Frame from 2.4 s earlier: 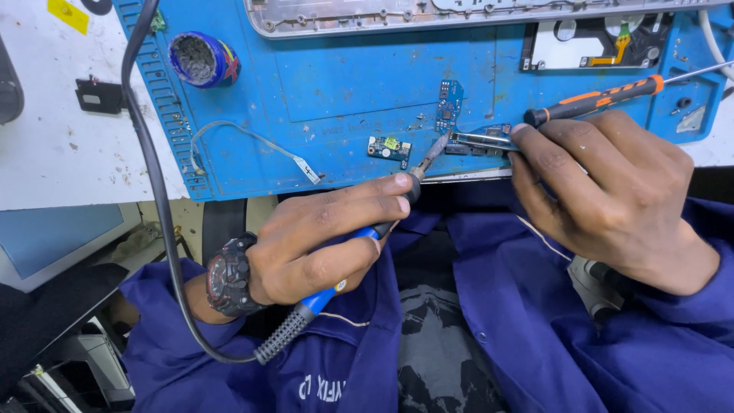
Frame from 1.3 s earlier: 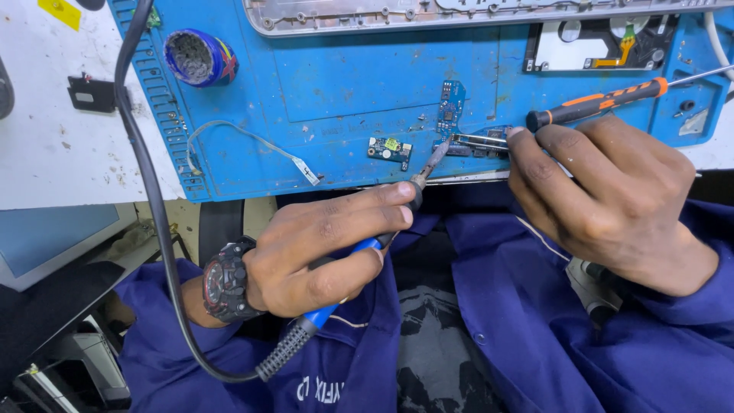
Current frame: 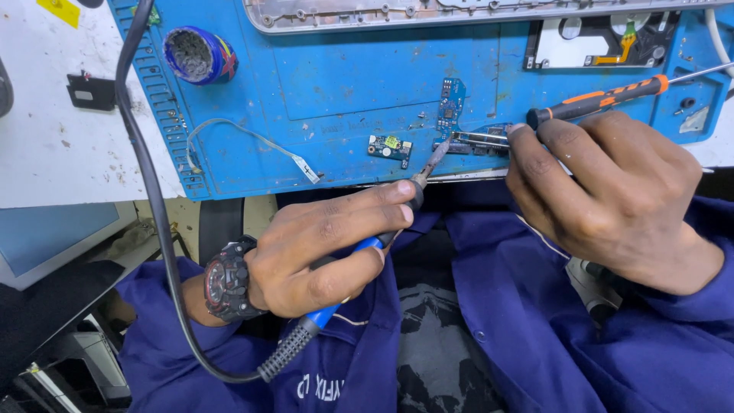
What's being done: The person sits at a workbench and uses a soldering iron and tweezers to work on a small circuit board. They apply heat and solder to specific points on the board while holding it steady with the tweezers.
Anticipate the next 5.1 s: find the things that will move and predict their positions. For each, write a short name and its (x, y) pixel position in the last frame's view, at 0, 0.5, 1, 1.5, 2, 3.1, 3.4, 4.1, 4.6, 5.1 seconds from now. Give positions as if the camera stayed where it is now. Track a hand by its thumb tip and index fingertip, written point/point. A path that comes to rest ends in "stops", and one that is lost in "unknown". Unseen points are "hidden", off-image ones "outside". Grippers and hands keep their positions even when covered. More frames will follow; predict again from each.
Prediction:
metal tweezers: (500, 142) (500, 142) (500, 143) (501, 144) (503, 144) (504, 143) (514, 151) (530, 155) (520, 157) (494, 147)
left hand: (374, 254)/(379, 253) (375, 249)/(375, 255) (376, 249)/(377, 254) (376, 251)/(381, 251) (378, 254)/(383, 251) (379, 254)/(384, 252) (377, 255)/(402, 215) (381, 253)/(394, 240) (380, 254)/(391, 247) (376, 263)/(381, 265)
right hand: (508, 140)/(522, 134) (509, 139)/(521, 136) (505, 148)/(520, 140) (509, 148)/(519, 138) (510, 143)/(522, 134) (510, 144)/(522, 137) (551, 162)/(533, 149) (534, 163)/(493, 150) (525, 161)/(486, 152) (528, 168)/(505, 140)

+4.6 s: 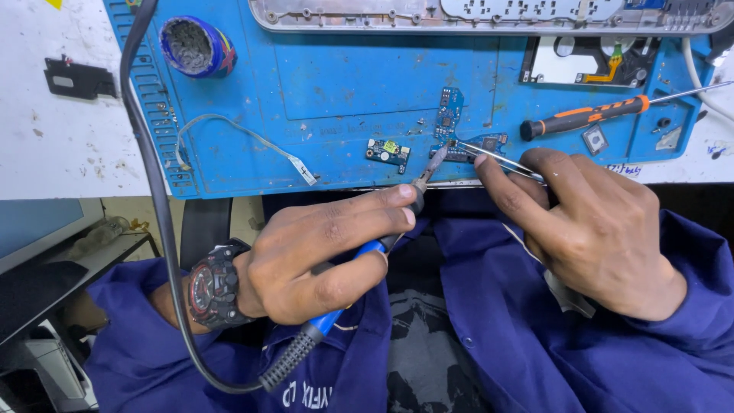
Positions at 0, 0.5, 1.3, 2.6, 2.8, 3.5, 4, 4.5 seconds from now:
metal tweezers: (513, 165) (487, 155) (484, 152) (485, 152) (485, 152) (486, 152) (490, 152) (493, 151)
left hand: (378, 257)/(391, 250) (375, 266)/(380, 268) (373, 287)/(375, 273) (371, 277)/(378, 272) (367, 291)/(376, 275) (377, 275)/(378, 272) (379, 273)/(381, 271) (373, 276)/(375, 273)
right hand: (517, 169)/(480, 160) (520, 176)/(498, 148) (514, 151)/(499, 147) (509, 171)/(499, 147) (503, 196)/(498, 143) (502, 159)/(497, 142) (502, 159)/(502, 144) (510, 159)/(504, 142)

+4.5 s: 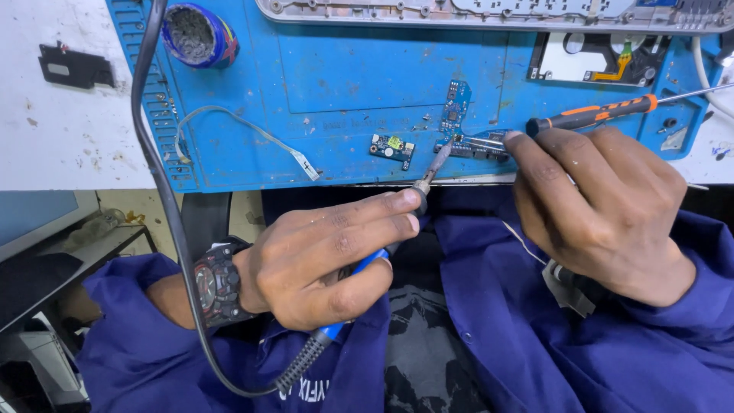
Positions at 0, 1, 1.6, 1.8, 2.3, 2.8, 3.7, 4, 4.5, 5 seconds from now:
blue-handled soldering iron: (373, 258) (368, 251) (368, 249) (366, 246) (362, 240) (362, 238) (365, 244) (363, 241) (365, 243) (358, 245)
metal tweezers: (499, 147) (527, 110) (528, 106) (526, 100) (519, 97) (513, 101) (513, 102) (513, 101) (513, 102) (492, 154)
left hand: (377, 272)/(378, 270) (374, 261)/(372, 262) (370, 258)/(371, 262) (370, 260)/(378, 256) (371, 254)/(394, 227) (364, 255)/(398, 209) (369, 259)/(385, 250) (368, 254)/(400, 218) (371, 254)/(401, 216) (362, 264)/(373, 253)
right hand: (517, 155)/(511, 137) (524, 105)/(511, 106) (533, 107)/(499, 102) (547, 99)/(496, 102) (530, 91)/(489, 102) (538, 87)/(490, 102) (538, 87)/(487, 107) (526, 89)/(487, 105) (515, 99)/(494, 108) (537, 197)/(501, 147)

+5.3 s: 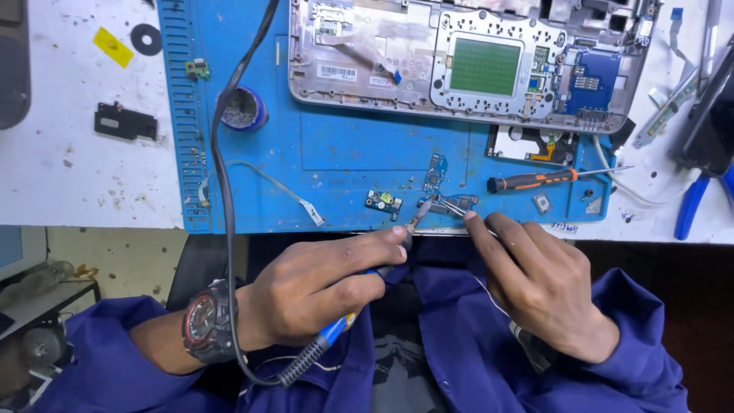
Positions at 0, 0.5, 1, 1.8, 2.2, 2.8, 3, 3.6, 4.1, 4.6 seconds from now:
right hand: (491, 243)/(469, 216) (480, 226)/(470, 208) (474, 221)/(469, 204) (472, 229)/(467, 211) (476, 226)/(468, 210) (470, 213)/(459, 207) (476, 211)/(462, 207) (479, 229)/(464, 207) (481, 235)/(464, 204) (479, 229)/(465, 204)

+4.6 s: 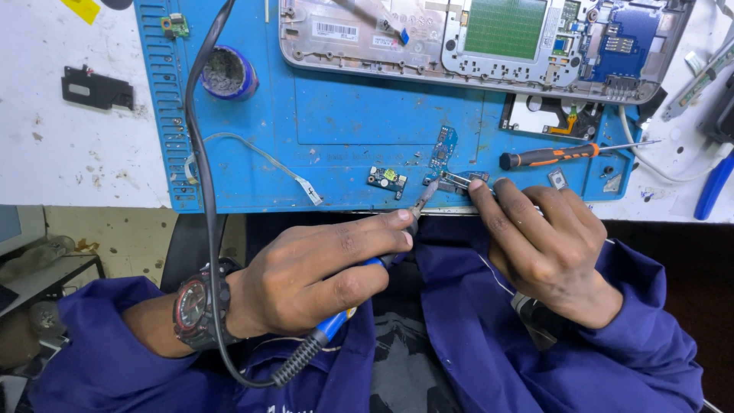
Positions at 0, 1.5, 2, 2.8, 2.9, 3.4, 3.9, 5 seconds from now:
blue-handled soldering iron: (368, 263) (384, 269) stops
right hand: (492, 211)/(476, 183) (493, 210)/(478, 183) (500, 208)/(477, 182) (502, 207)/(478, 184) (500, 209)/(477, 183) (500, 211)/(479, 183) (507, 207)/(477, 182) (492, 206)/(475, 185)

